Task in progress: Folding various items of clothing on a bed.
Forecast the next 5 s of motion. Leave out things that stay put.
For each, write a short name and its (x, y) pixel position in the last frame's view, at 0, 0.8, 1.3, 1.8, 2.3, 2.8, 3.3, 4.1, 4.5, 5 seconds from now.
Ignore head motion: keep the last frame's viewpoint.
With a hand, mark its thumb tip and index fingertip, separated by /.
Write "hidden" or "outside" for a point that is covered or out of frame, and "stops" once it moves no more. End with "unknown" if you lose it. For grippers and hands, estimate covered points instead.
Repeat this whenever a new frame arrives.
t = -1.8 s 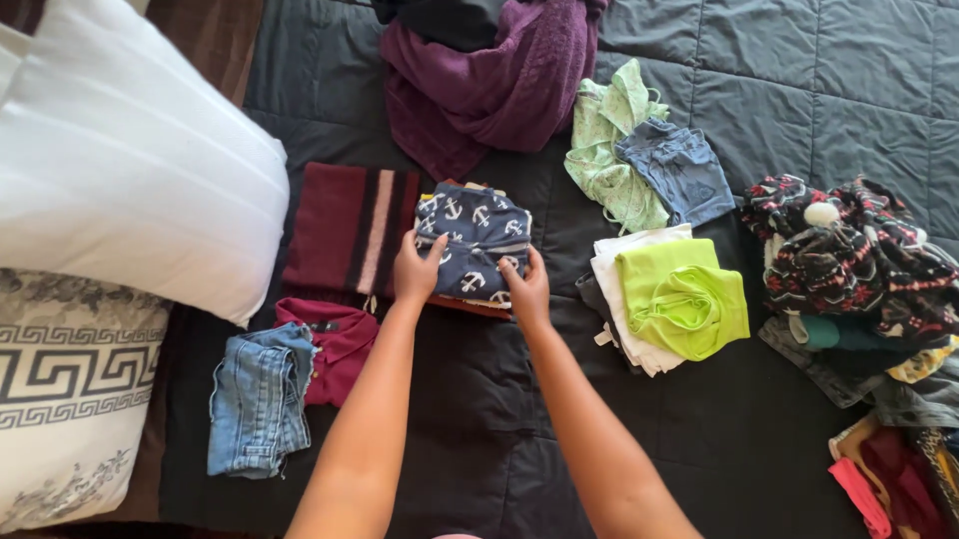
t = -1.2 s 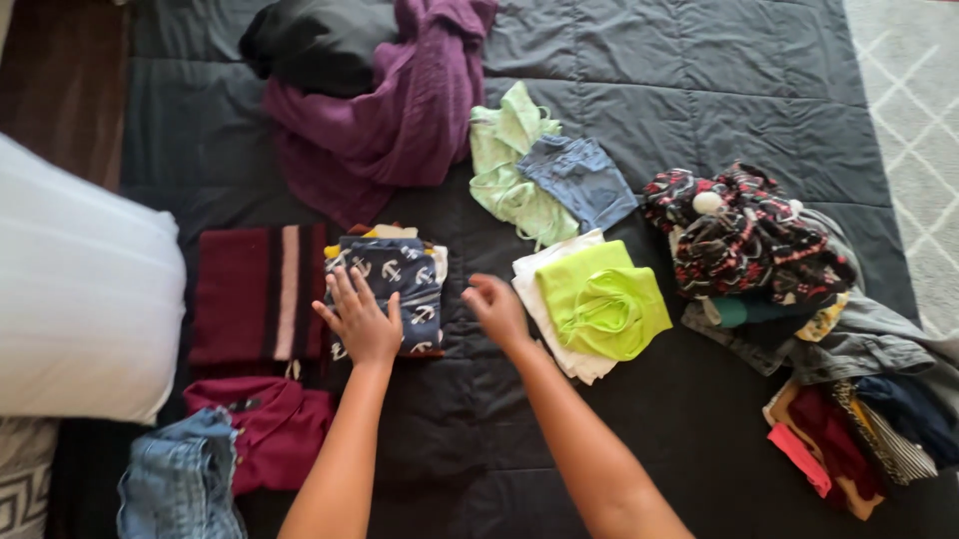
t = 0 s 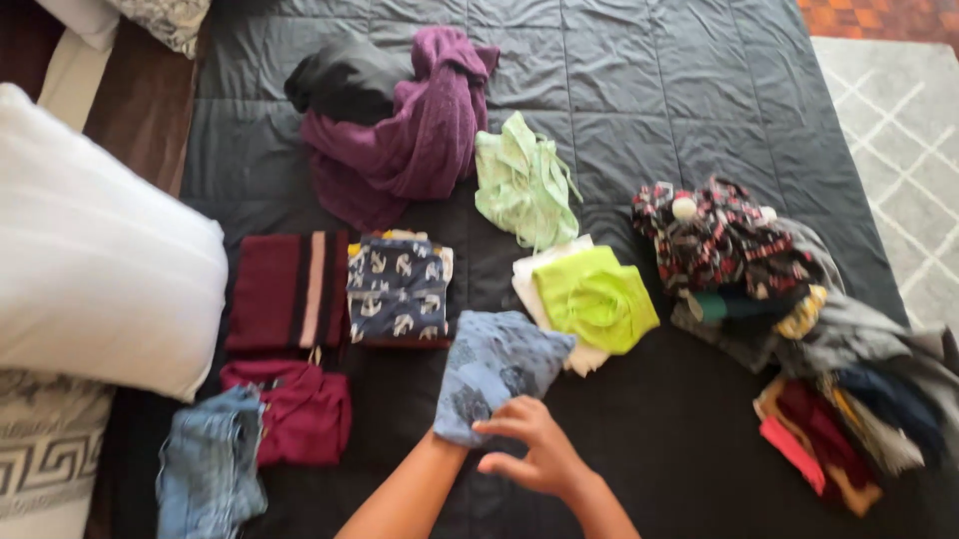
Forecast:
blue patterned T-shirt: (498, 371) (537, 526) (657, 454) (660, 444) (726, 357) (590, 439) (571, 428) (622, 453) outside (636, 504)
left hand: (500, 344)/(513, 332) outside (547, 429)/(562, 404) (507, 419)/(529, 399) (507, 422)/(524, 413) (463, 507)/(466, 504) (458, 519)/(461, 512) (480, 520)/(478, 534) outside (473, 415)/(472, 417)
right hand: (481, 468)/(478, 433) (574, 453)/(559, 424) (762, 480)/(756, 468) (818, 437)/(804, 414) outside (672, 494)/(654, 490) (652, 432)/(669, 429) (729, 461)/(724, 442) outside (823, 381)/(839, 367)

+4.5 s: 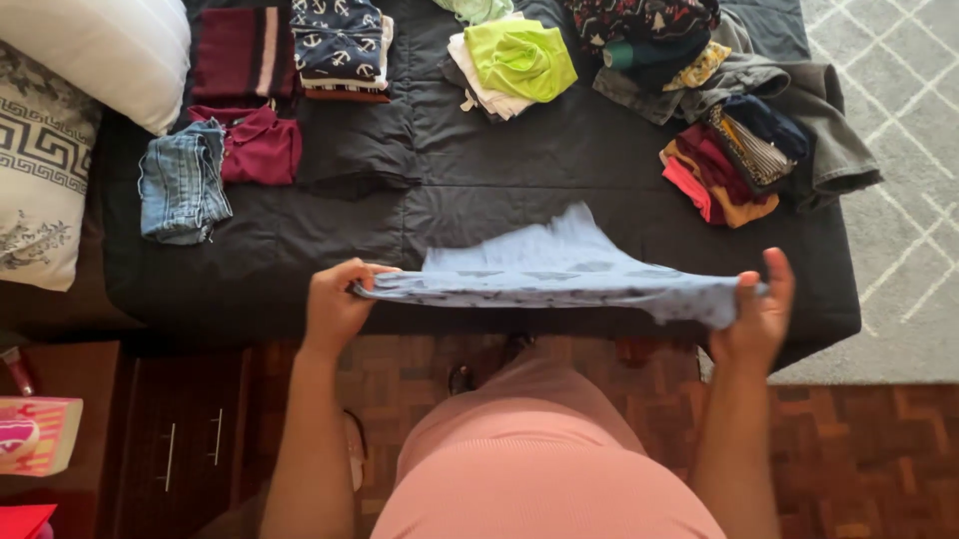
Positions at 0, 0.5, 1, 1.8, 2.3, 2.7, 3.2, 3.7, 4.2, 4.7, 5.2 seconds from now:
blue patterned T-shirt: (542, 277) (519, 268) (509, 236) (520, 211) (531, 205) (530, 220) (521, 234) (515, 235) (503, 205) (502, 198) (500, 189)
left hand: (373, 282)/(363, 290) (390, 192)/(388, 190) (406, 159)/(400, 155) (440, 233)/(416, 236) (441, 269)/(431, 272) (435, 288)/(420, 282) (441, 322)/(442, 311) (434, 321)/(428, 308) (406, 254)/(403, 251) (420, 215)/(398, 206) (402, 222)/(394, 222)
right hand: (742, 278)/(765, 258) (682, 171)/(699, 162) (602, 117)/(611, 114) (629, 243)/(631, 257) (637, 273)/(641, 279) (631, 285)/(633, 286) (588, 320)/(596, 327) (596, 316)/(597, 317) (610, 255)/(621, 248) (599, 218)/(607, 220) (614, 223)/(618, 220)

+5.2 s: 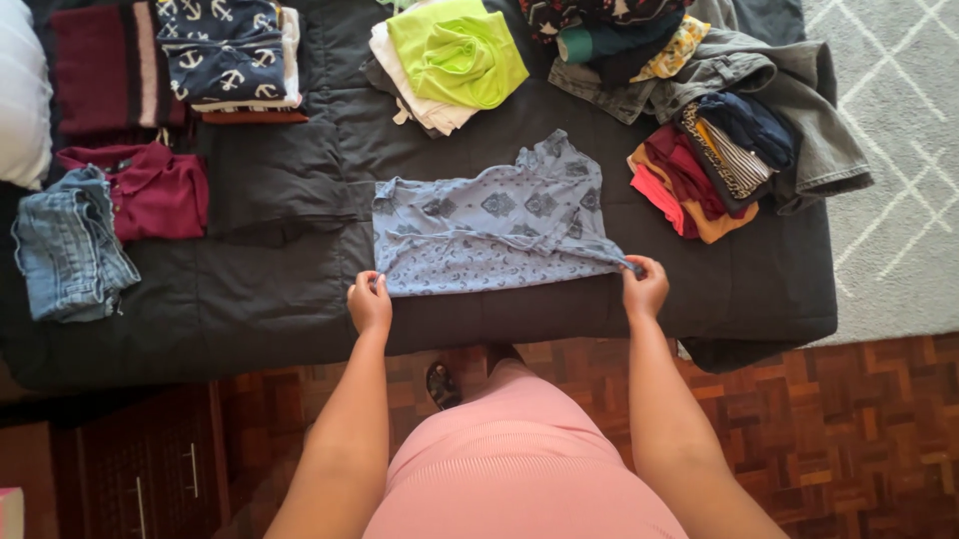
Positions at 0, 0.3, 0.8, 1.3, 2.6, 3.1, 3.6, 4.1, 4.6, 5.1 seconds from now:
blue patterned T-shirt: (493, 229) (495, 234) (490, 239) (491, 250) (502, 250) (504, 251) (501, 257) (492, 252) (494, 253) (502, 254)
left hand: (384, 275)/(375, 275) (390, 278)/(378, 273) (580, 247)/(567, 225) (565, 208)/(561, 209) (423, 220)/(423, 196) (446, 283)/(436, 263) (420, 342)/(424, 337) (410, 326)/(412, 321) (399, 293)/(395, 294) (441, 293)/(439, 288)
right hand: (623, 264)/(628, 259) (625, 278)/(624, 263) (602, 261)/(618, 247) (612, 261)/(625, 241) (563, 182)/(549, 145) (584, 241)/(579, 219) (616, 313)/(600, 296) (609, 308)/(603, 300) (594, 255)/(591, 247) (569, 269)/(558, 263)

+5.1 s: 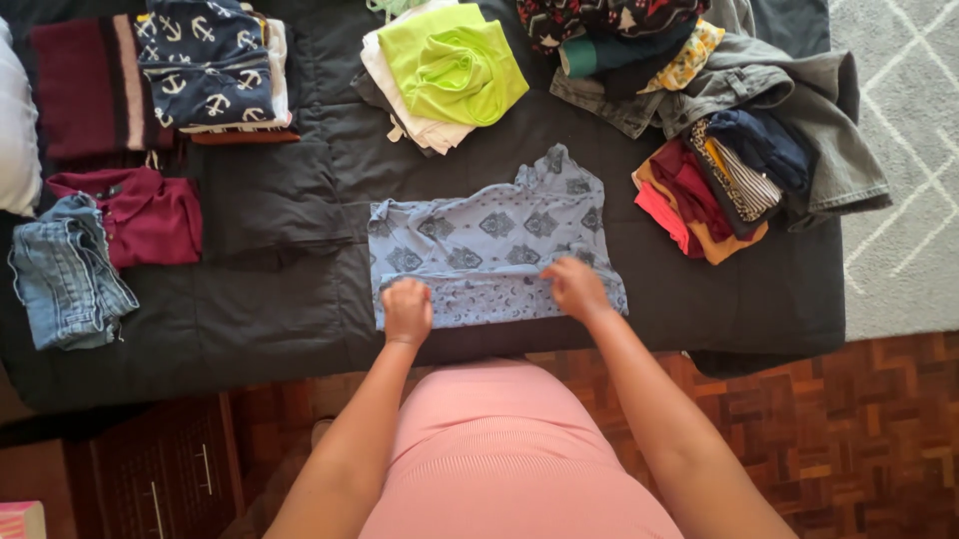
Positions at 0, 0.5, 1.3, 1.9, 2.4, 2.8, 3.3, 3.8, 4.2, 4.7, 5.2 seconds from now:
blue patterned T-shirt: (491, 258) (487, 257) (488, 277) (491, 288) (490, 288) (493, 291) (510, 282) (471, 279) (459, 278) (484, 277) (487, 273)
left hand: (428, 298)/(426, 293) (406, 233)/(405, 202) (389, 297)/(393, 292) (383, 295)/(384, 289) (413, 285)/(392, 261) (408, 286)/(379, 278) (450, 322)/(434, 319) (453, 299)/(437, 278) (435, 310)/(404, 291) (449, 345)/(434, 321) (419, 288)/(410, 285)
right hand: (562, 275)/(551, 268) (558, 179)/(558, 142) (589, 289)/(577, 283) (601, 241)/(609, 235) (601, 246)/(602, 227) (533, 284)/(532, 267) (440, 270)/(446, 277) (404, 286)/(406, 267) (406, 287)/(401, 256) (440, 279)/(451, 248) (413, 287)/(424, 270)

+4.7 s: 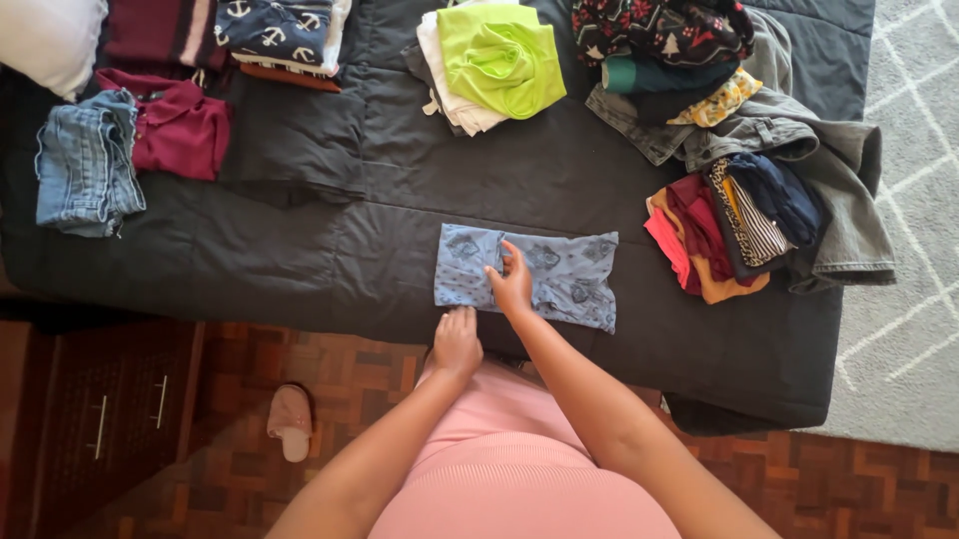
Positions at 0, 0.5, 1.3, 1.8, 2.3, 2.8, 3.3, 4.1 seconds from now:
blue patterned T-shirt: (527, 275) (536, 268) (547, 271) (550, 278) (562, 260) (469, 239) (329, 233) (291, 89)
left hand: (478, 334)/(469, 308) (464, 271)/(455, 267) (509, 310)/(499, 279) (501, 310)/(479, 284) (489, 309)/(496, 308) (405, 221)/(439, 194) (324, 204)/(360, 202) (313, 103)/(309, 79)
right hand: (485, 268)/(502, 241) (463, 264)/(476, 251) (558, 258)/(553, 250) (556, 267)/(567, 255) (524, 246)/(537, 233) (502, 242)/(495, 215) (399, 205)/(362, 202) (331, 112)/(331, 95)

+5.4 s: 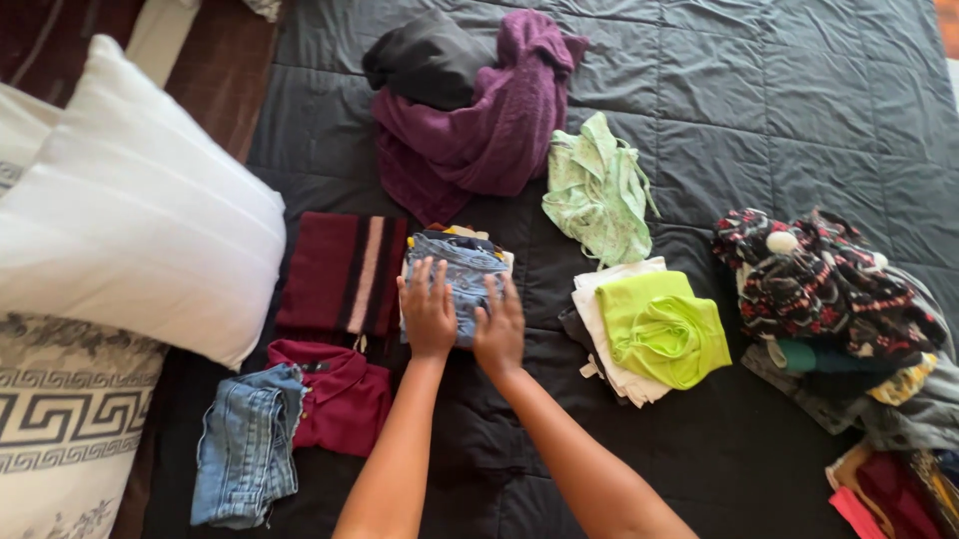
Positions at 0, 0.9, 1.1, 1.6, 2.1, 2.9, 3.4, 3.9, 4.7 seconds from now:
mint green floral top with ties: (596, 192) (580, 197) (554, 280) (586, 400) (609, 524) outside (685, 525) (670, 486) (694, 435)
left hand: (450, 287)/(441, 261) (556, 351)/(552, 333) (484, 309)/(543, 305) (544, 361)/(603, 355) (600, 475)/(618, 461) outside outside (540, 471)/(545, 443) outside/(636, 529)
right hand: (479, 308)/(490, 277) (595, 233)/(592, 231) (566, 327)/(578, 297) (600, 451)/(602, 437) (718, 466)/(682, 446) outside/(689, 525) outside/(897, 493) (907, 477)/(885, 450) (699, 529)/(719, 488)

